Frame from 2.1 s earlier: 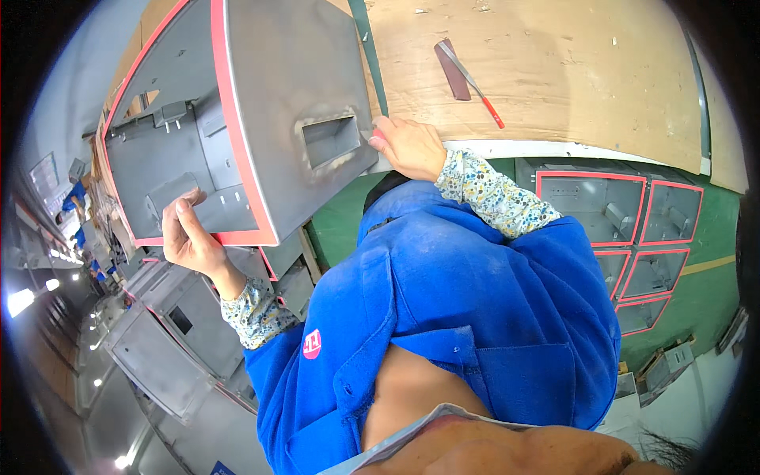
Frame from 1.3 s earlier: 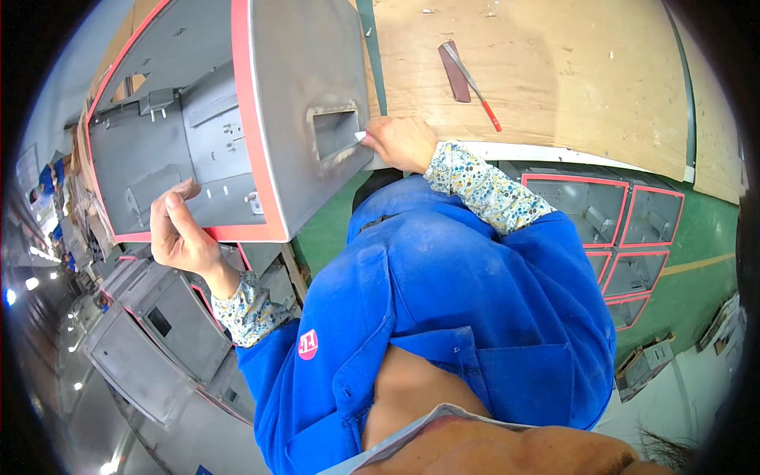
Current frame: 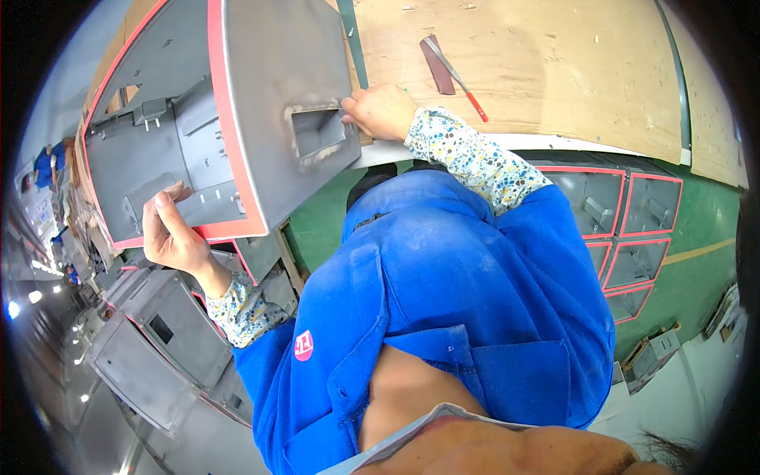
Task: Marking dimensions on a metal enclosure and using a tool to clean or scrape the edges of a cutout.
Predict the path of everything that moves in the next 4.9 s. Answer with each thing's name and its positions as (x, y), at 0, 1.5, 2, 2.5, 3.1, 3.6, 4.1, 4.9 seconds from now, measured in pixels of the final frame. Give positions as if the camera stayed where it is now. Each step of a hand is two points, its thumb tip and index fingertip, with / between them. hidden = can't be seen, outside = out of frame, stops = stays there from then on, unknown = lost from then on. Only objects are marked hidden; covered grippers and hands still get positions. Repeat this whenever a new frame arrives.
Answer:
grey metal enclosure with pink edging: (226, 121) (222, 126) (221, 120) (226, 116) (227, 115) (220, 128) (213, 132) (218, 128)
scraper with pink and green handle: (347, 116) (352, 156) (346, 128) (316, 113) (344, 111) (333, 115) (328, 113) (324, 112)
left hand: (160, 195)/(174, 188) (156, 211)/(178, 207) (157, 202)/(179, 202) (157, 199)/(177, 200) (157, 199)/(177, 197) (159, 194)/(177, 190) stops
right hand: (347, 121)/(360, 111) (337, 167)/(323, 153) (327, 149)/(326, 143) (300, 119)/(306, 103) (335, 112)/(345, 104) (336, 119)/(344, 112) (340, 107)/(340, 103) (329, 112)/(336, 105)

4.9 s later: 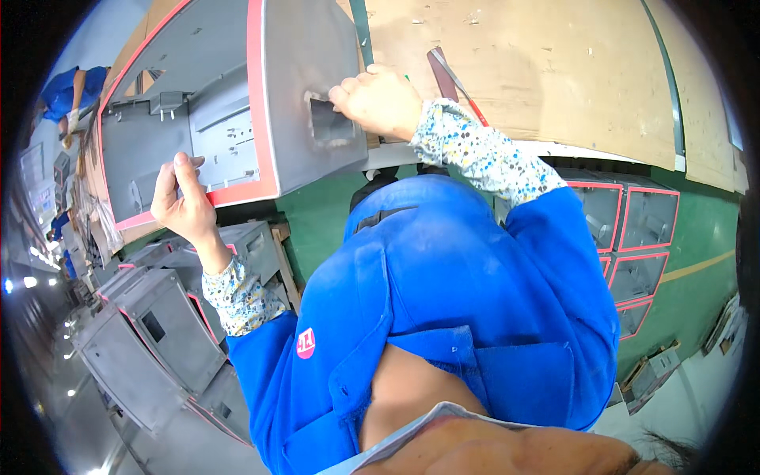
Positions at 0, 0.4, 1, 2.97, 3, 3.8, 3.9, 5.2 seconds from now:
scraper with pink and green handle: (337, 107) (332, 106) (347, 90) (317, 106) (317, 106) (317, 101) (317, 103) (357, 123)
right hand: (342, 107)/(349, 100) (341, 108)/(345, 104) (332, 104)/(343, 85) (326, 104)/(337, 102) (325, 104)/(336, 102) (327, 102)/(335, 99) (327, 103)/(333, 96) (341, 133)/(345, 125)

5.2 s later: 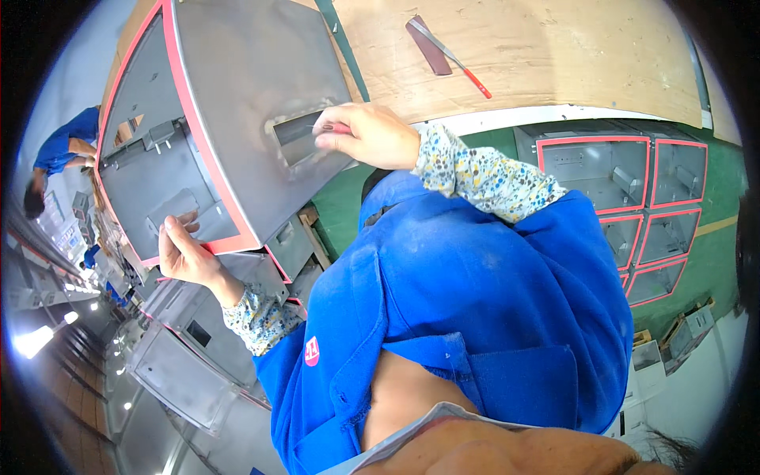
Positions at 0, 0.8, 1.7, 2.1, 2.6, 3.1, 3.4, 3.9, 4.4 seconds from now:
scraper with pink and green handle: (335, 128) (330, 140) (350, 145) (313, 123) (321, 143) (308, 120) (299, 121) (335, 107) (351, 97)
right hand: (319, 146)/(325, 132) (281, 133)/(305, 151) (294, 155)/(310, 164) (309, 136)/(307, 132) (303, 167)/(301, 171) (296, 132)/(295, 123) (284, 124)/(288, 115) (326, 111)/(334, 101) (335, 127)/(347, 122)

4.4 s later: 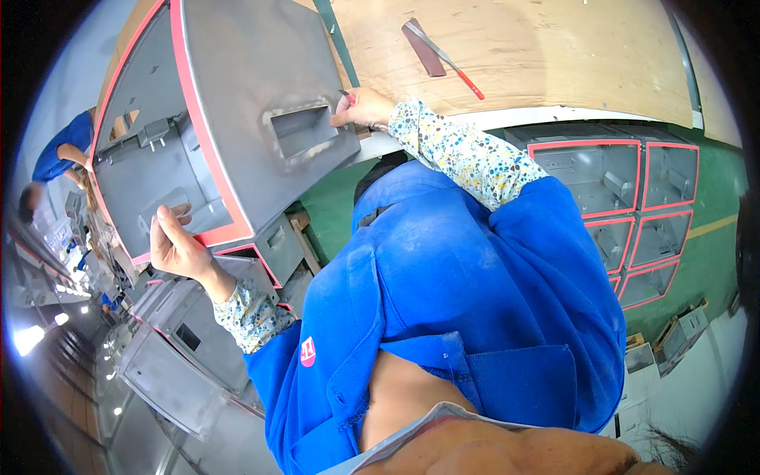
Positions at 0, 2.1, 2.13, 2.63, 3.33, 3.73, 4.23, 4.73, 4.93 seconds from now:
scraper with pink and green handle: (347, 97) (317, 123) (318, 125) (304, 131) (304, 119) (325, 109) (326, 119) (320, 121) (304, 113)
maroon sandpaper strip: (425, 51) (294, 115) (295, 117) (287, 123) (286, 119) hidden hidden hidden (287, 117)
right hand: (330, 127)/(342, 122) (315, 121)/(311, 105) (313, 121)/(310, 105) (301, 127)/(307, 116) (292, 119)/(307, 115) (323, 110)/(323, 107) (331, 115)/(327, 111) (327, 117)/(324, 111) (296, 117)/(311, 111)

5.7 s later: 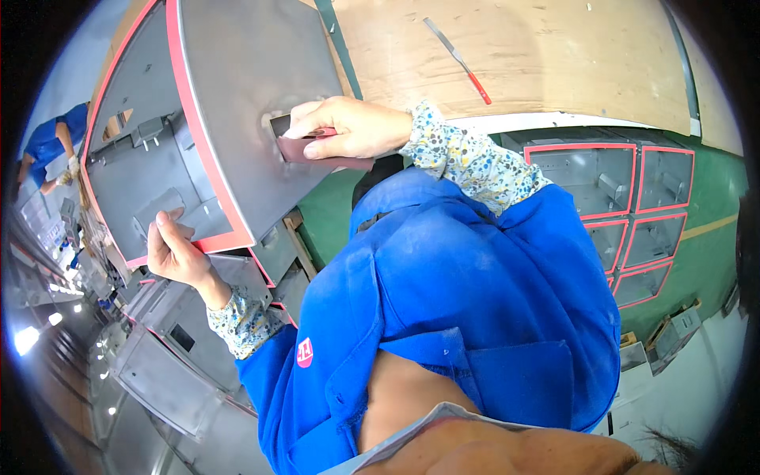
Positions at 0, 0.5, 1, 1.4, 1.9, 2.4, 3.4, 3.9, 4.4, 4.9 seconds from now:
scraper with pink and green handle: (321, 132) (311, 127) (303, 115) (310, 105) (321, 117) (331, 121) (312, 109) (357, 87) (341, 140) (346, 133)
maroon sandpaper strip: (323, 156) (326, 159) (328, 155) (327, 145) (323, 159) (348, 153) (340, 140) (361, 117) (328, 149) (331, 142)
right hand: (305, 156)/(282, 145) (295, 158)/(288, 147) (287, 146)/(283, 147) (292, 136)/(280, 134) (298, 140)/(285, 130) (307, 136)/(297, 130) (301, 147)/(299, 152) (344, 120)/(328, 124) (344, 142)/(314, 151) (350, 138)/(324, 147)

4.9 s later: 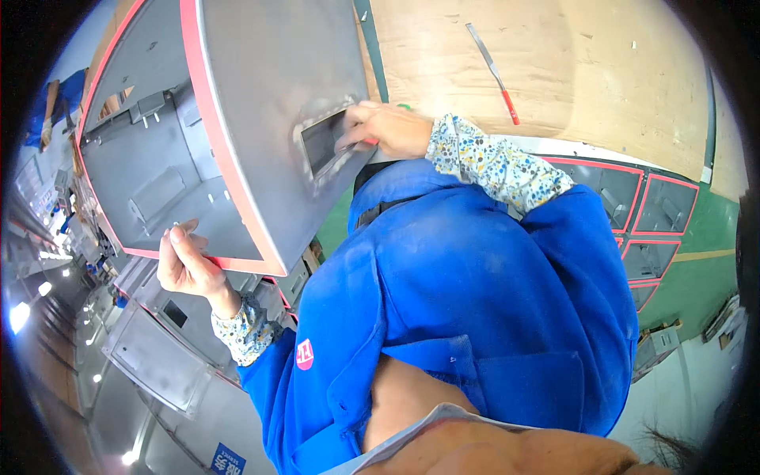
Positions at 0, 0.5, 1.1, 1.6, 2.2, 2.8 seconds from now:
scraper with pink and green handle: (366, 141) (370, 150) (359, 146) (369, 206) (359, 113) (351, 106)
maroon sandpaper strip: (349, 148) (360, 160) (369, 156) (337, 208) (454, 81) (454, 81)
left hand: (170, 231)/(190, 220) (174, 239)/(197, 236) (171, 241)/(194, 236) (169, 227)/(189, 228) (166, 224)/(184, 215) (166, 218)/(184, 212)
right hand: (369, 147)/(341, 153) (367, 155)/(349, 151) (377, 155)/(353, 142) (366, 193)/(333, 178) (346, 135)/(358, 104) (344, 111)/(348, 94)

